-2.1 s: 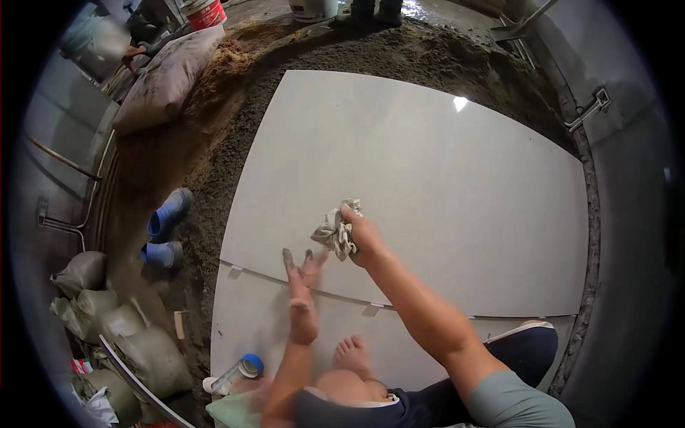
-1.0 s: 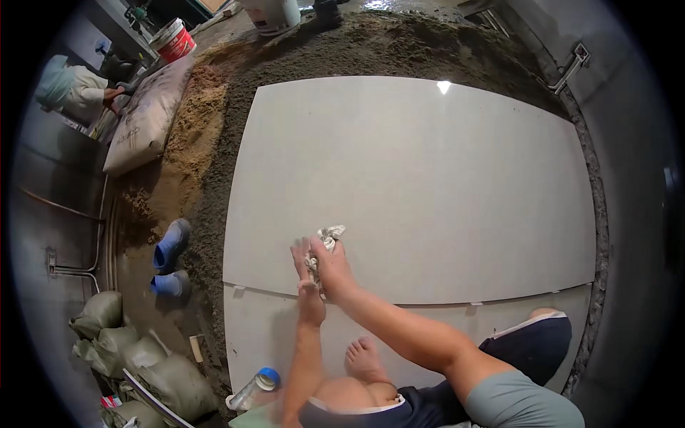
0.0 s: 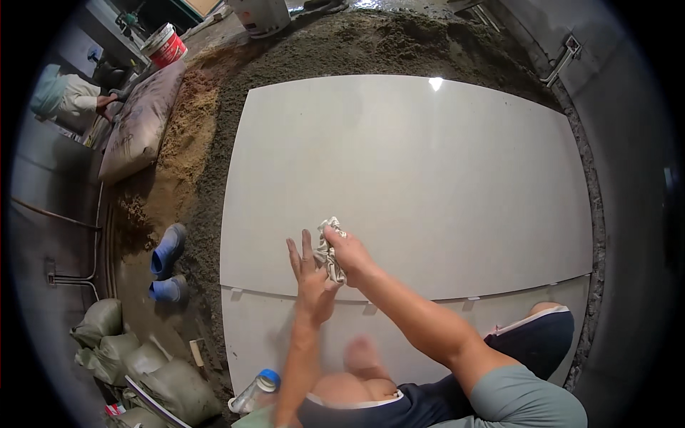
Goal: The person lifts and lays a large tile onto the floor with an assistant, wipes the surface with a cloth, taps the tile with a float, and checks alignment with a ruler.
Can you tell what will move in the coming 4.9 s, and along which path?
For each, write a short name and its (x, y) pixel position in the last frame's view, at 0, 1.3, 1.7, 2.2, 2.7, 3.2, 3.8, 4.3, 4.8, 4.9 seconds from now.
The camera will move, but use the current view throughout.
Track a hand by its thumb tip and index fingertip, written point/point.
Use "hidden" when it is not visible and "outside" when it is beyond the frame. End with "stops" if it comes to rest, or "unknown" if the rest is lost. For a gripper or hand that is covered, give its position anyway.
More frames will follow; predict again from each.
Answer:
crumpled white cloth: (330, 249) (334, 245) (356, 268) (190, 217) (442, 258) (202, 243) (195, 242) (240, 234) (260, 296) (255, 308)
left hand: (340, 283)/(338, 247) (338, 246)/(317, 221) (382, 268)/(378, 252) (179, 209)/(179, 207) (447, 275)/(453, 262) (210, 245)/(197, 233) (196, 239)/(185, 233) (243, 226)/(234, 222) (269, 294)/(260, 283) (263, 308)/(253, 297)
right hand: (327, 226)/(321, 237) (347, 213)/(325, 228) (411, 201)/(394, 211) (461, 218)/(451, 220) (527, 217)/(521, 213) (488, 214)/(478, 213) (453, 208)/(443, 212) (446, 208)/(435, 211) (425, 208)/(415, 214) (421, 210)/(413, 216)

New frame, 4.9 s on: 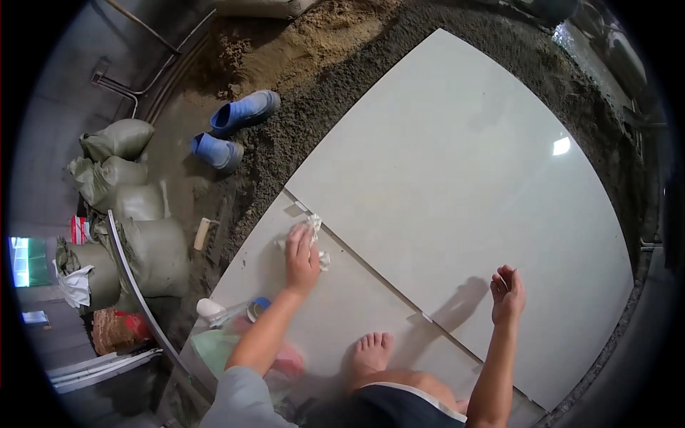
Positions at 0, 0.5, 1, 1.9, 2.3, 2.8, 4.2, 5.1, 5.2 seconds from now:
crumpled white cloth: (309, 240) (272, 231) (278, 278) (243, 206) (286, 216) (303, 281) hidden hidden hidden
left hand: (318, 245)/(316, 228) (277, 229)/(279, 216) (286, 279)/(281, 278) (251, 206)/(247, 201) (283, 209)/(280, 206) (289, 283)/(289, 276) (448, 264)/(464, 229) (556, 213)/(553, 181) (561, 215)/(554, 186)
right hand: (518, 271)/(505, 268) (516, 267)/(503, 264) (502, 262)/(492, 261) (499, 259)/(487, 258) (500, 270)/(490, 269) (508, 273)/(496, 272) (464, 367)/(477, 343) (613, 228)/(618, 222) (626, 204)/(631, 197)

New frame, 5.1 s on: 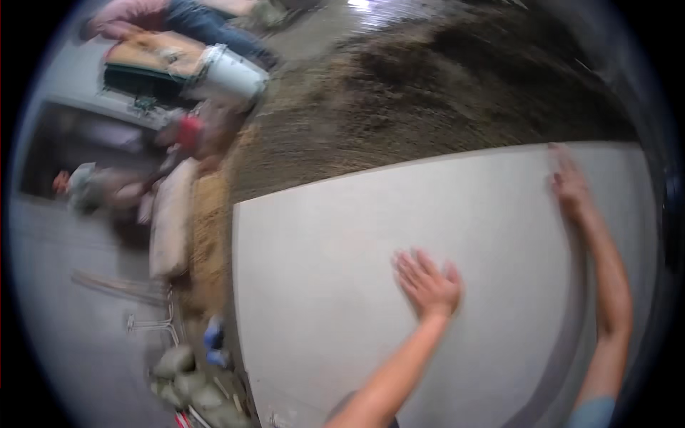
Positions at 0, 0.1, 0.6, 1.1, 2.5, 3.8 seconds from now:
left hand: (448, 265)/(414, 250) (456, 261)/(423, 248) (442, 255)/(404, 242) (435, 260)/(406, 242) (410, 232)/(381, 220) (301, 395)/(303, 382)
right hand: (550, 177)/(554, 154) (536, 139)/(538, 114) (395, 236)/(394, 207) (476, 228)/(466, 194) (561, 326)/(589, 308) (568, 425)/(574, 413)

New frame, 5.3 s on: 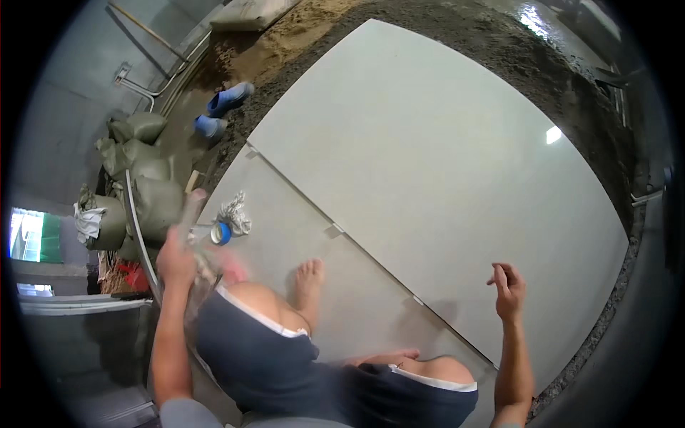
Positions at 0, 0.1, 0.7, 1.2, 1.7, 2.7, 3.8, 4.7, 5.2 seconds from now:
rectangular tapping float with handle: (193, 251) (215, 204) (535, 274) (554, 268) (529, 273) (557, 268) (520, 308) (509, 241) (463, 188)
left hand: (187, 246)/(181, 229) (234, 196)/(235, 178) (499, 282)/(514, 292) (489, 242)/(493, 218) (485, 246)/(491, 222) (484, 249)/(491, 224) (493, 240)/(500, 219) (370, 192)/(359, 169) (361, 191)/(346, 170)
right hand: (498, 269)/(494, 265) (499, 257)/(493, 255) (506, 312)/(487, 304) (537, 284)/(525, 293) (525, 290)/(514, 296) (551, 285)/(540, 289) (509, 322)/(496, 323) (514, 263)/(506, 275) (475, 211)/(469, 228)

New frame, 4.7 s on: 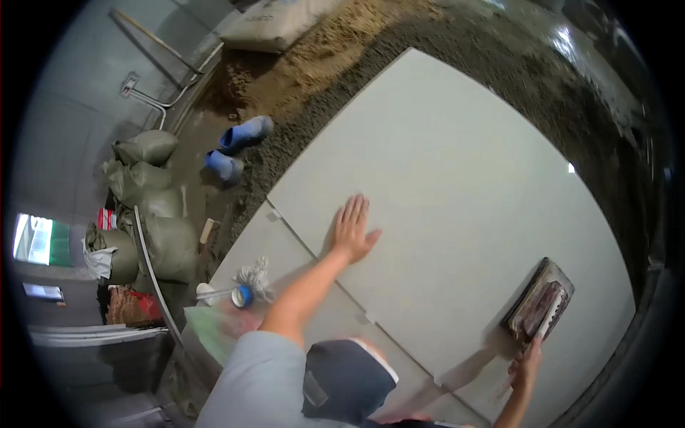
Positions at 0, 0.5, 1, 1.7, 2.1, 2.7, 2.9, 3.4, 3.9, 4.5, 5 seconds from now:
rectangular tapping float with handle: (541, 303) (497, 236) (557, 175) (533, 97) (500, 118) (517, 130) (515, 196) (637, 243) (632, 303) (615, 364) (532, 330)
left hand: (377, 231)/(364, 200) (365, 229)/(347, 199) (344, 197)/(320, 177) (341, 203)/(319, 182) (339, 204)/(317, 180) (337, 201)/(315, 176) (336, 204)/(314, 180) (325, 195)/(308, 173) (322, 195)/(305, 175) (366, 231)/(350, 204) (437, 193)/(438, 162)
right hand: (543, 334)/(529, 343) (509, 271)/(499, 290) (587, 210)/(574, 231) (558, 148)/(535, 174) (531, 152)/(519, 177) (544, 193)/(521, 223) (491, 244)/(468, 252) (604, 327)/(580, 313) (595, 391)/(573, 383) outside/(543, 415) (525, 350)/(493, 361)

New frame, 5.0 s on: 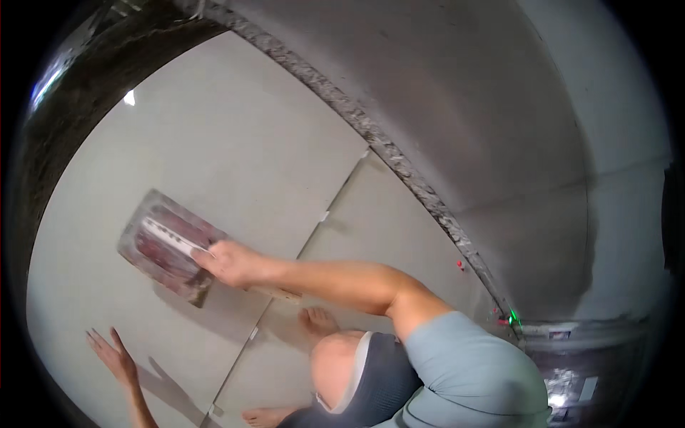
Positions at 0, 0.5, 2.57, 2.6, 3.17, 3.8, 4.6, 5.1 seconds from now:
rectangular tapping float with handle: (173, 246) (242, 189) (266, 61) (263, 93) (278, 158) (309, 65) (108, 206) (149, 343)
left hand: (111, 333)/(91, 330) (159, 238)/(130, 232) (167, 257)/(136, 245) (167, 257)/(136, 245) (158, 252)/(130, 242) (179, 396)/(153, 402) (173, 411)/(161, 427) (183, 414)/outside
right hand: (192, 252)/(219, 277) (252, 195)/(263, 221) (272, 106)/(277, 135) (275, 123)/(281, 151) (294, 184)/(291, 211) (375, 91)/(363, 107) (168, 192)/(196, 216) (158, 328)/(182, 324)

